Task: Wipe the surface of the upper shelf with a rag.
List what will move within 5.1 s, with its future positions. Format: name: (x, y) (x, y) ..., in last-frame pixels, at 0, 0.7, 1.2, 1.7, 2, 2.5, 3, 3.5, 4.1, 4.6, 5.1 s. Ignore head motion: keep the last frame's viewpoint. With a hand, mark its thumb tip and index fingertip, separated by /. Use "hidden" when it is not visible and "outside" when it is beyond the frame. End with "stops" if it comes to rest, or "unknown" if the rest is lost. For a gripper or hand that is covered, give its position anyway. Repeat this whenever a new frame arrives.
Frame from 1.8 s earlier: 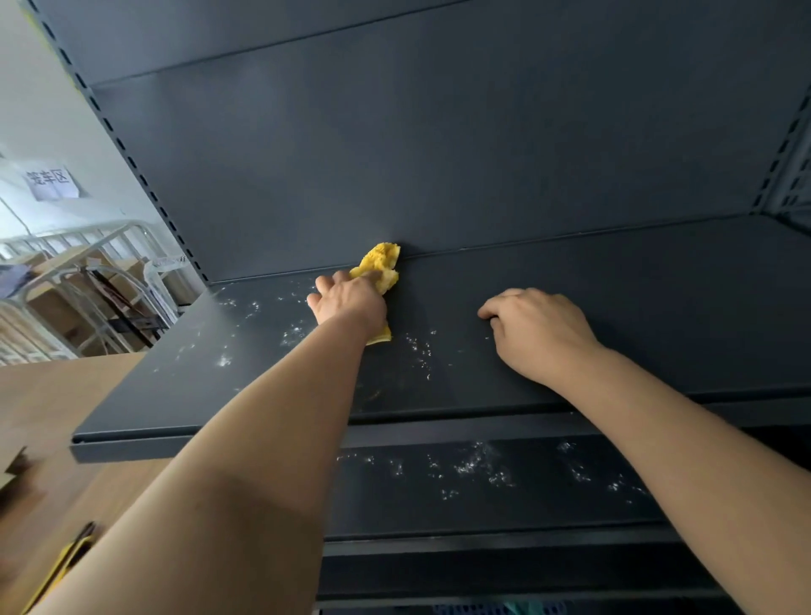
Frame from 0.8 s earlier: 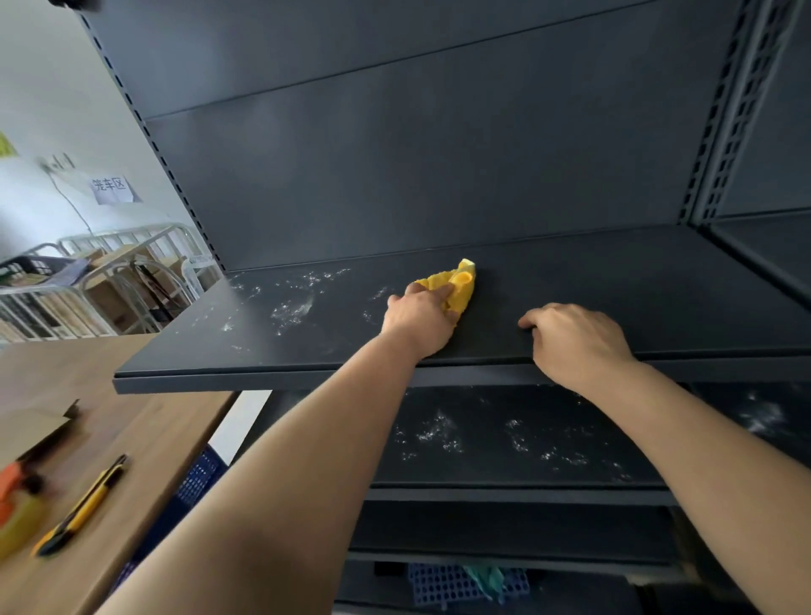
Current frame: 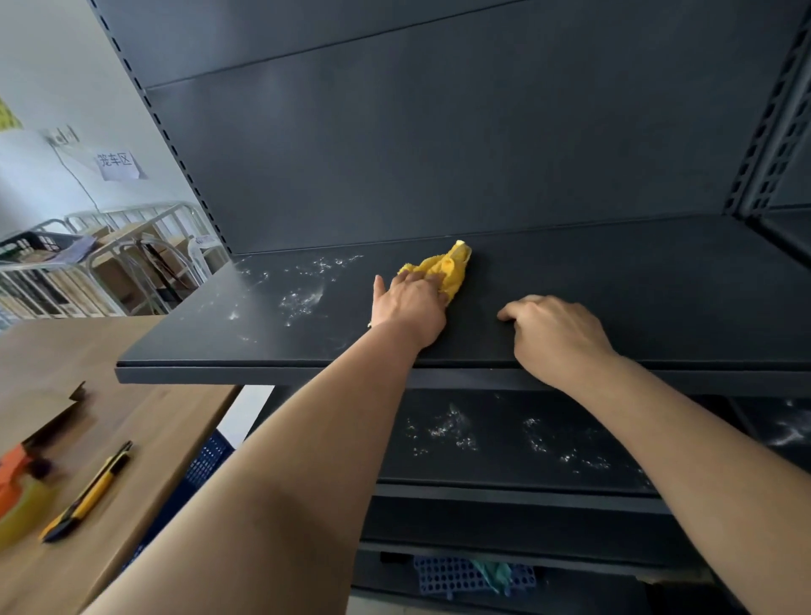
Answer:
yellow rag: (440, 271) (355, 247) (278, 251) (228, 259) (200, 278) (179, 300) (283, 298) (407, 302) (431, 345) (392, 340) (412, 322)
left hand: (440, 291)/(435, 274) (348, 264)/(350, 254) (271, 269)/(272, 262) (226, 283)/(226, 271) (199, 301)/(198, 297) (184, 322)/(184, 317) (276, 323)/(283, 311) (387, 323)/(397, 311) (414, 311)/(380, 328) (329, 297)/(334, 298) (401, 289)/(400, 278)
right hand: (526, 318)/(497, 300) (396, 287)/(385, 275) (318, 287)/(315, 283) (309, 283)/(316, 290) (307, 288)/(310, 285) (339, 301)/(348, 316) (426, 322)/(423, 325) (499, 345)/(486, 339) (522, 353)/(507, 343) (472, 335)/(444, 329) (498, 333)/(466, 316)

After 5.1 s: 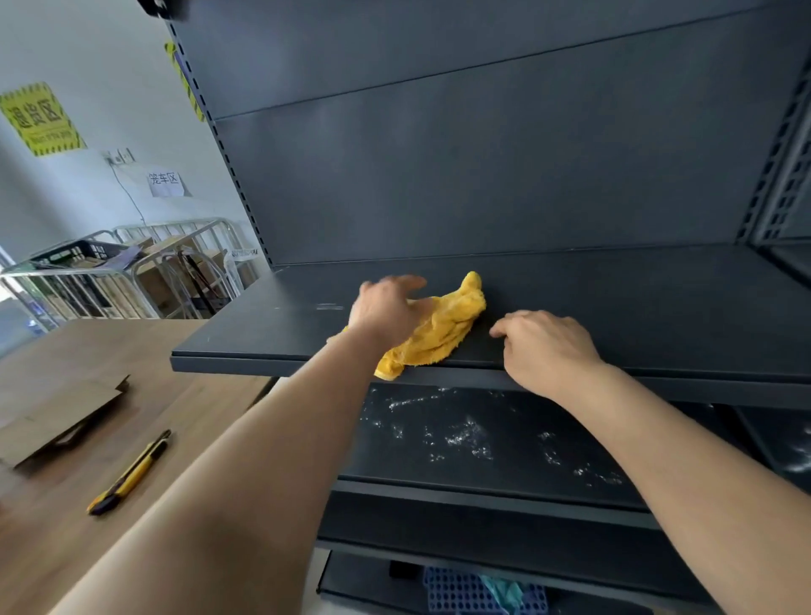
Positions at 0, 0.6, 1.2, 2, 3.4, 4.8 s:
yellow rag: (437, 327) (364, 294) (304, 270) (260, 279) (394, 310) (502, 257)
left hand: (428, 296)/(427, 287) (386, 300)/(377, 283) (318, 275)/(312, 264) (264, 288)/(254, 285) (429, 315)/(405, 305) (526, 266)/(524, 248)
right hand: (516, 338)/(487, 322) (450, 323)/(429, 311) (341, 299)/(334, 296) (318, 292)/(323, 296) (566, 366)/(550, 339) (627, 312)/(601, 300)

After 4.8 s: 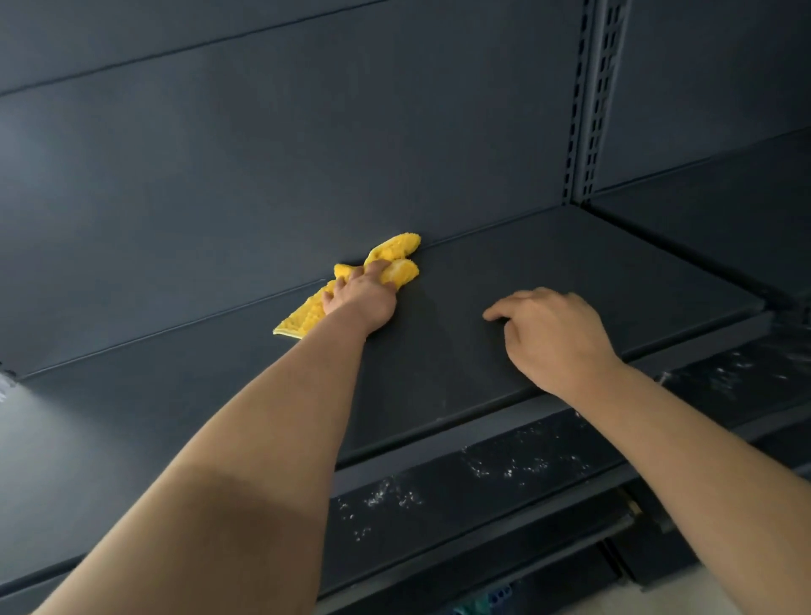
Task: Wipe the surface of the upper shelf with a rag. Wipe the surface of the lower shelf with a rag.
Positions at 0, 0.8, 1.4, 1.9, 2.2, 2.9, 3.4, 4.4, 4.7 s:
yellow rag: (359, 276) (486, 322) (347, 444) (245, 610) (170, 597) (168, 562) (177, 509) (245, 470) (208, 467)
left hand: (390, 280)/(380, 258) (524, 334)/(513, 297) (358, 472)/(367, 417) outside/(231, 590) outside/(155, 579) (188, 559)/(166, 546) (208, 496)/(183, 486) (262, 469)/(252, 449) (219, 467)/(206, 454)
right hand: (516, 313)/(484, 304) (592, 385)/(585, 359) (436, 525)/(437, 475) outside outside (271, 581)/(270, 567) (291, 538)/(287, 522) (294, 522)/(292, 525) (293, 510)/(292, 514)

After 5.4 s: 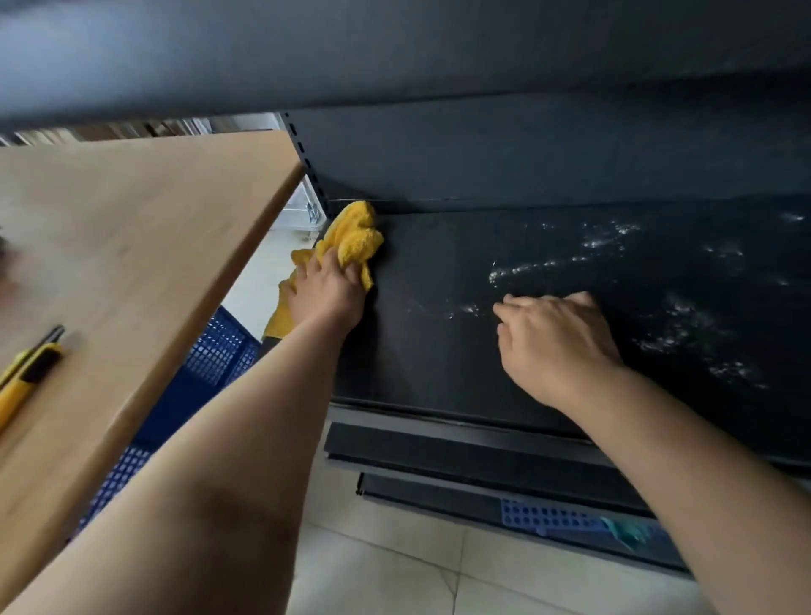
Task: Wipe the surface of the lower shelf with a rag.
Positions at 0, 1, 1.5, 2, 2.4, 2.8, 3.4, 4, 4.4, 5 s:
yellow rag: (337, 254) (536, 272) (647, 322) (698, 391) (621, 349) (657, 324) (522, 235) (762, 218) outside (633, 279)
left hand: (350, 260)/(333, 249) (583, 280)/(555, 243) (706, 342)/(679, 291) (713, 422)/(717, 380) (617, 315)/(581, 280) (640, 385)/(666, 312) (554, 282)/(526, 231) (766, 270)/(792, 205) (781, 283)/outside (638, 350)/(641, 282)
right hand: (505, 315)/(494, 312) (747, 391)/(716, 350) outside/(810, 398) outside outside outside/(801, 404) outside/(788, 321) outside outside outside

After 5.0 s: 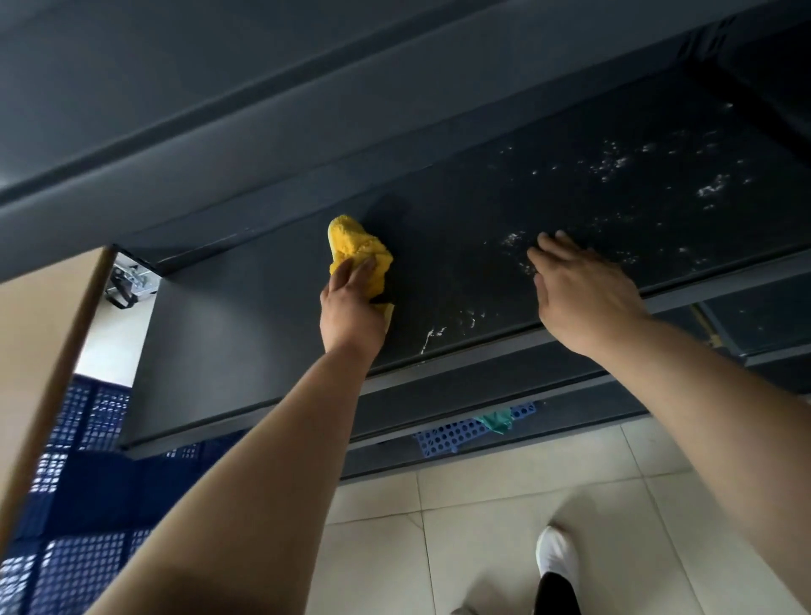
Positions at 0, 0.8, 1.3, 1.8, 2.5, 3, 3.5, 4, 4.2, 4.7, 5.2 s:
yellow rag: (360, 256) (508, 236) (510, 232) (570, 217) (561, 222) (468, 200) (533, 147) (681, 132) (731, 124) (694, 176) (516, 262)
left hand: (382, 304)/(369, 255) (542, 283)/(517, 219) (424, 294)/(426, 247) (456, 268)/(473, 212) (416, 281)/(417, 238) (396, 254)/(407, 208) (456, 222)/(476, 178) (507, 207)/(517, 168) (529, 209)/(542, 163) (498, 234)/(492, 197) (419, 293)/(415, 248)
right hand: (539, 274)/(531, 241) (614, 277)/(594, 229) (461, 302)/(486, 226) (574, 284)/(561, 213) (554, 261)/(542, 221) (477, 238)/(447, 192) (543, 187)/(531, 129) (675, 164)/(671, 103) (730, 164)/(727, 105) (695, 231)/(682, 161) (534, 309)/(498, 249)

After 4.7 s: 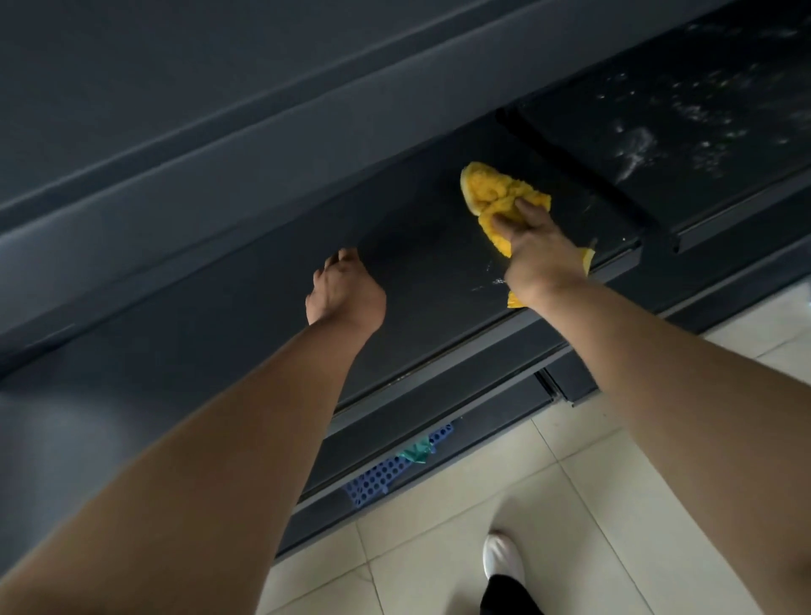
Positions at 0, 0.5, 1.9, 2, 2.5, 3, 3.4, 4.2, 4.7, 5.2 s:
yellow rag: (509, 213) (377, 312) (572, 235) (560, 227) (508, 194) (458, 234) (579, 246) (476, 310) (477, 336) (628, 195)
left hand: (358, 286)/(349, 249) (285, 363)/(275, 314) (582, 201)/(550, 171) (566, 191)/(545, 157) (505, 148)/(485, 128) (455, 213)/(418, 203) (598, 209)/(538, 194) (491, 343)/(458, 286) (484, 273)/(410, 295) (645, 149)/(553, 178)
right hand: (521, 259)/(499, 201) (402, 354)/(359, 302) (673, 200)/(628, 184) (668, 196)/(626, 178) (628, 185)/(597, 171) (651, 202)/(611, 175) (740, 200)/(685, 168) (661, 292)/(607, 268) (616, 294)/(569, 261) (780, 235)/(740, 212)

